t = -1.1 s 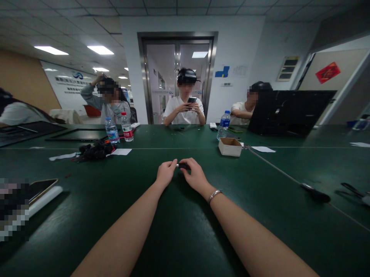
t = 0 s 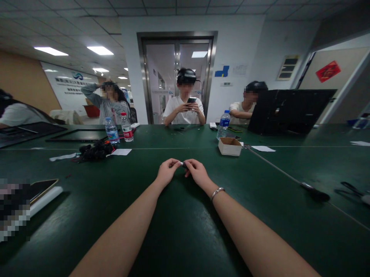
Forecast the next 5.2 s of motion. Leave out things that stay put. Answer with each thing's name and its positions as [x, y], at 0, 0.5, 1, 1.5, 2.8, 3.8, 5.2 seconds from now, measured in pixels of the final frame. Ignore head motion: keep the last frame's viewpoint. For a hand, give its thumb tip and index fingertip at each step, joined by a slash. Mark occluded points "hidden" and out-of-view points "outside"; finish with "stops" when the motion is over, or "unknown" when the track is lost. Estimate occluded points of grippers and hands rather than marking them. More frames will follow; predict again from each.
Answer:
right hand: [185, 162]/[183, 164] [183, 166]/[182, 163] [185, 163]/[184, 163] [185, 161]/[185, 164] [186, 162]/[185, 165] [185, 161]/[185, 165] [180, 173]/[180, 168]

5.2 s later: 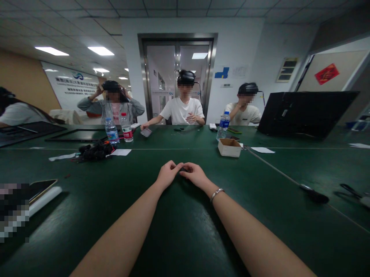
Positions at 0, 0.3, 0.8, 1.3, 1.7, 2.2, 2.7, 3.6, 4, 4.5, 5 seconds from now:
left hand: [182, 164]/[179, 168] [181, 163]/[179, 167] [180, 163]/[178, 172] [180, 163]/[179, 173] [180, 163]/[178, 174] [181, 165]/[180, 170] [180, 164]/[180, 173] [181, 164]/[180, 170] [181, 163]/[180, 172] [181, 164]/[181, 171] [178, 157]/[184, 160]
right hand: [180, 173]/[180, 168] [180, 173]/[180, 168] [182, 173]/[182, 167] [184, 173]/[182, 167] [186, 172]/[183, 166] [186, 172]/[183, 166] [187, 172]/[183, 166] [185, 172]/[183, 166] [185, 172]/[183, 166] [185, 172]/[184, 165] [179, 169]/[185, 156]

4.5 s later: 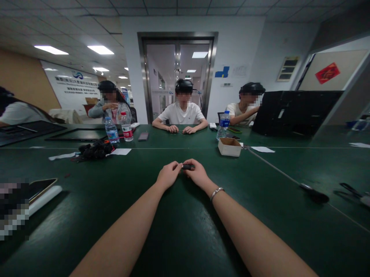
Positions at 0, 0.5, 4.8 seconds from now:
small black makeup brush: [187, 166] [184, 163] [43, 208]
small black makeup brush: [314, 193] [314, 193] [189, 174]
left hand: [181, 164]/[180, 171] [178, 156]/[184, 160] unknown
right hand: [185, 171]/[184, 165] [179, 169]/[185, 155] [186, 174]/[183, 172]

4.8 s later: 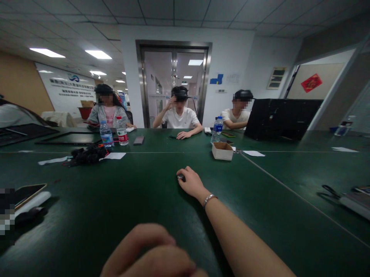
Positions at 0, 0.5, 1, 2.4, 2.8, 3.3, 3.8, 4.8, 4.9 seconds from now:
small black makeup brush: [182, 178] [182, 177] [182, 177] [182, 173] stops

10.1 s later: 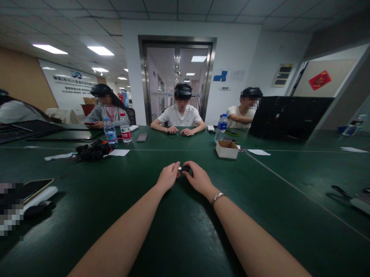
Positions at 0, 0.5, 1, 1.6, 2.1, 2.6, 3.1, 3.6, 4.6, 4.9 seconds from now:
small black makeup brush: [185, 168] [185, 173] [189, 171] [281, 184] [295, 187] hidden hidden hidden [300, 190] [303, 192]
left hand: [179, 162]/[180, 173] [181, 163]/[181, 175] [179, 168]/[176, 174] [60, 201]/[61, 194] unknown
right hand: [185, 172]/[183, 167] [181, 176]/[180, 172] [188, 170]/[186, 171] [271, 181]/[272, 184] [285, 181]/[289, 184] [298, 183]/[300, 192] [296, 182]/[302, 194] unknown

